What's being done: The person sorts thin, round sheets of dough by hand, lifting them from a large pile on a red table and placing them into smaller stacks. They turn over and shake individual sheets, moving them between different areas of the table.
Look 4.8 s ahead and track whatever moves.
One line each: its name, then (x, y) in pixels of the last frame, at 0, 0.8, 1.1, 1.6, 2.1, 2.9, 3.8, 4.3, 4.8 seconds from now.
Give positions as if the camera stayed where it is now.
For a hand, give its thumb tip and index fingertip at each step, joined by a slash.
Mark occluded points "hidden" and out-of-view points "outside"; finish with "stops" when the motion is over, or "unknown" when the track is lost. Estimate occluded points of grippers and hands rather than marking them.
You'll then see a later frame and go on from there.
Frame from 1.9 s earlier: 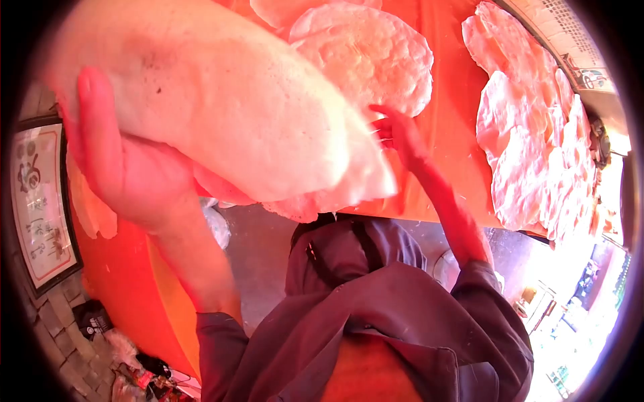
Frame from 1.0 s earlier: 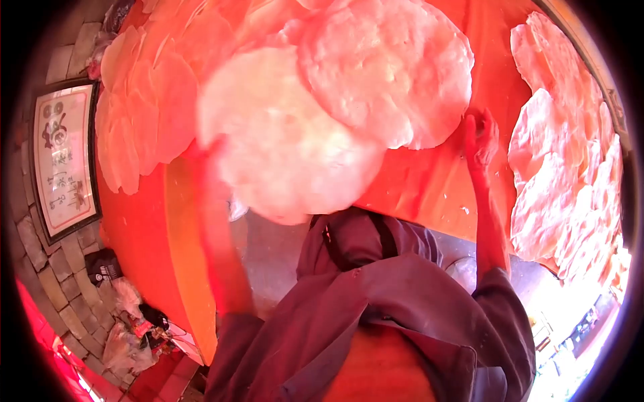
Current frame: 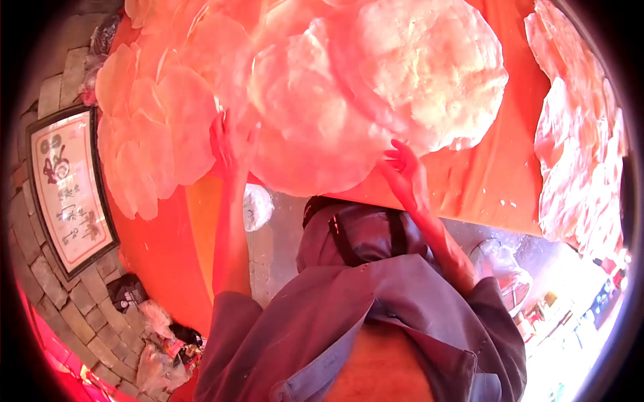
thin round dough sheet: (317, 116) (442, 67) (424, 62) (426, 68) hidden hidden hidden hidden hidden
thin round dough sheet: hidden (319, 114) (319, 114) (324, 90) (287, 105) (493, 103) hidden hidden hidden
thin round dough sheet: hidden (270, 66) (270, 66) (270, 66) (288, 69) (212, 46) (442, 105) (458, 109) (527, 159)
thin round dough sheet: hidden hidden hidden hidden hidden hidden (354, 71) (367, 81) (394, 108)
left hand: (256, 125)/(237, 107) (209, 100)/(206, 85) (260, 91)/(244, 67) (261, 104)/(249, 77) (260, 108)/(262, 106) (150, 68)/(151, 38) (380, 100)/(394, 106) (409, 124)/(407, 131) (294, 107)/(298, 103)

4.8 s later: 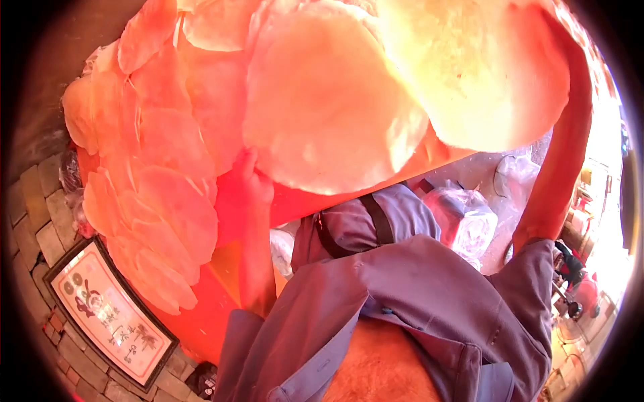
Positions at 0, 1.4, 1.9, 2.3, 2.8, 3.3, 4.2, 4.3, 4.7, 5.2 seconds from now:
thin round dough sheet: (473, 65) (425, 33) (425, 33) hidden hidden hidden hidden hidden hidden hidden
thin round dough sheet: (332, 100) (325, 46) (325, 46) hidden hidden hidden hidden hidden hidden hidden
thin round dough sheet: (219, 24) (232, 11) outside (337, 44) (337, 44) hidden hidden hidden hidden hidden
thin round dough sheet: hidden outside outside outside outside (313, 19) (349, 50) stops
thin round dough sheet: hidden hidden hidden hidden hidden (154, 138) (154, 189) (158, 174) (171, 176) (177, 182)
thin round dough sheet: hidden hidden hidden hidden hidden hidden (168, 230) (167, 220) (172, 205) (152, 196)
left hand: (249, 151)/(250, 147) (212, 25)/(210, 30) unknown
right hand: (543, 49)/(534, 43) (452, 97)/(458, 90) (453, 97)/(459, 88) (453, 96)/(459, 88) (453, 95)/(458, 87) (456, 98)/(459, 91) (182, 155)/(188, 157) (185, 153)/(191, 156) (207, 154)/(213, 159) (205, 140)/(204, 138)

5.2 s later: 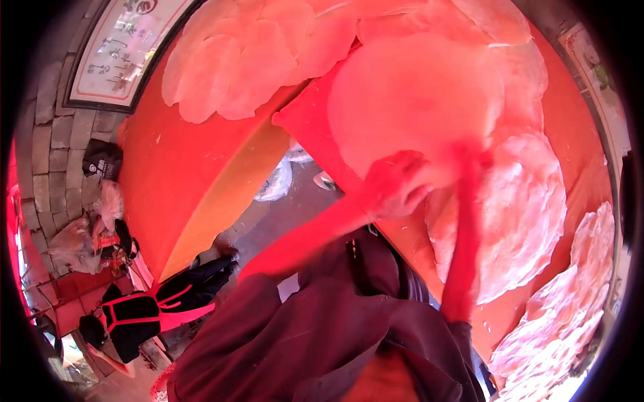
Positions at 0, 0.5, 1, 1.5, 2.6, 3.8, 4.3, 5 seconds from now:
thin round dough sheet: (415, 106) (562, 101) hidden hidden hidden hidden hidden hidden
bunch of round dough sheets: hidden (245, 64) (256, 72) (254, 72) (349, 34) hidden hidden hidden
thin round dough sheet: hidden hidden (281, 35) (275, 31) (551, 197) hidden hidden hidden
bunch of round dough sheets: hidden (193, 75) (193, 75) (193, 75) hidden (202, 46) (208, 46) (211, 48)
left hand: (423, 183)/(421, 163) (236, 87)/(226, 78) (236, 60)/(232, 53) (242, 52)/(235, 47) outside (211, 53)/(201, 42) (203, 46)/(201, 42) (209, 66)/(204, 53)
right hand: (465, 137)/(461, 131) (559, 165)/(563, 149) (284, 55)/(311, 43) (274, 43)/(284, 47) (508, 210)/(519, 204) (309, 34)/(315, 33) (259, 7)/(266, 7) outside

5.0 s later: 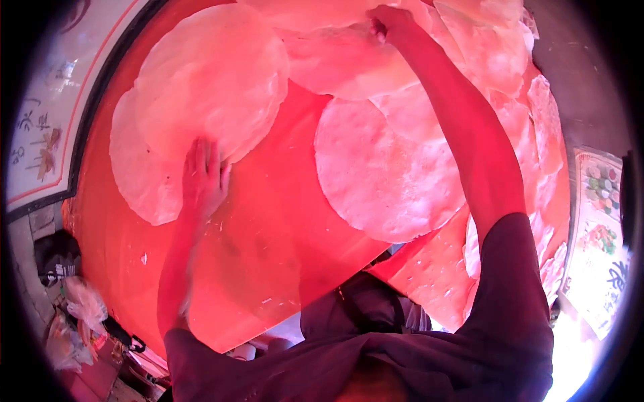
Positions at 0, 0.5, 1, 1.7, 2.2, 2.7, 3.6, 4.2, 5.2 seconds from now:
bunch of round dough sheets: (201, 106) (208, 96) (269, 154) (425, 309) (524, 288) (526, 259) (526, 259) (526, 259) hidden
bunch of round dough sheets: (332, 40) (358, 47) (409, 86) (557, 304) (513, 309) hidden hidden hidden hidden
thin round dough sheet: (387, 166) (387, 166) (387, 166) (387, 166) (387, 166) (387, 166) (461, 85) (513, 158) (539, 275)
thin round dough sheet: hidden hidden hidden hidden hidden hidden hidden (511, 62) (575, 206)
left hand: (224, 166)/(211, 139) (203, 160)/(205, 137) (258, 209)/(250, 215) (418, 282)/(408, 231) (589, 292)/(593, 277) (461, 252)/(466, 238) (464, 153)/(457, 129) (486, 72)/(481, 56) (600, 206)/(598, 198)
right hand: (373, 9)/(375, 15) (427, 55)/(428, 58) (464, 115)/(467, 116) (567, 318)/(574, 314) (468, 315)/(476, 309) (479, 300)/(481, 296) (503, 143)/(505, 144) (536, 193)/(537, 184) (513, 291)/(521, 284)

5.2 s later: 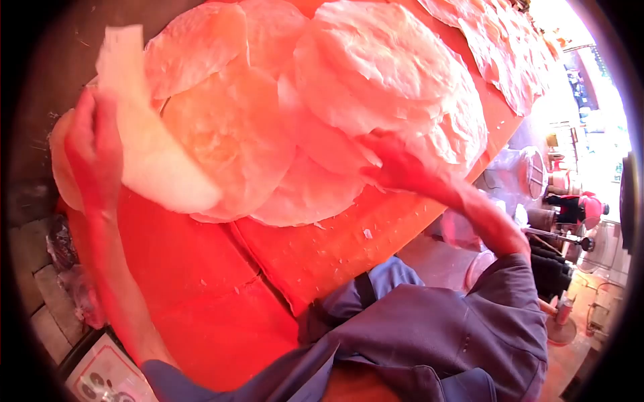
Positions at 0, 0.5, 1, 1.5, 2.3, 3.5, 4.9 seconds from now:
thin round dough sheet: (151, 136) (392, 113) (392, 113) hidden hidden hidden hidden
thin round dough sheet: (226, 141) (226, 141) (226, 144) (110, 193) (427, 90) hidden hidden
thin round dough sheet: (196, 48) (196, 48) (196, 48) (196, 48) (196, 48) (260, 40) (449, 58)
bunch of round dough sheets: hidden hidden hidden hidden (241, 95) (205, 114) (197, 69)
left hand: (105, 98)/(109, 95) (259, 164)/(252, 161) (194, 214)/(196, 215) (91, 230)/(80, 203) (416, 160)/(411, 142) (254, 133)/(249, 138) (231, 50)/(223, 46)
right hand: (382, 150)/(377, 125) (373, 241)/(368, 230) (325, 219)/(320, 208) (420, 199)/(412, 189) (491, 103)/(487, 101) outside outside

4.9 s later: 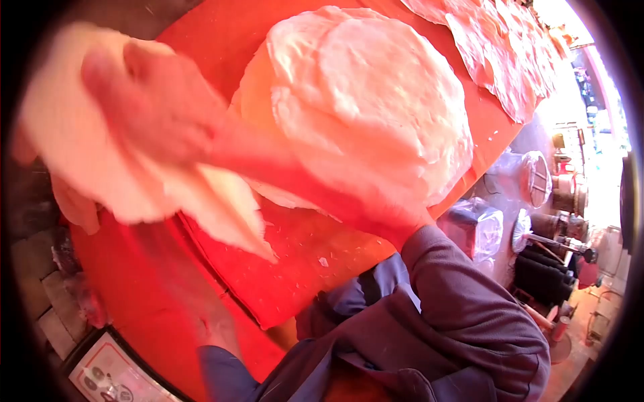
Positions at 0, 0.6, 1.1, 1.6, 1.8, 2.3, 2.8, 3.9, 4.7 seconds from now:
bunch of round dough sheets: (131, 136) (371, 113) (358, 116) (358, 116) (358, 116) (358, 116) (358, 116) hidden hidden
thin round dough sheet: (109, 137) (109, 137) (109, 137) (112, 140) (104, 150) (192, 197) (191, 205) (163, 179) (315, 121)
thin round dough sheet: hidden hidden hidden hidden hidden hidden (243, 172) (366, 82) hidden
left hand: (141, 127)/(142, 114) (403, 152)/(395, 118) (271, 174)/(259, 162) (143, 152)/(134, 143) (124, 161)/(120, 150) (245, 229)/(238, 221) (223, 228)/(225, 227) unknown
right hand: (102, 73)/(141, 77) (506, 129)/(493, 122) (338, 88)/(345, 61) (345, 90)/(348, 64) (331, 86)/(333, 62) (249, 186)/(242, 194) (245, 203)/(240, 200) (338, 171)/(335, 146) (305, 104)/(310, 78)

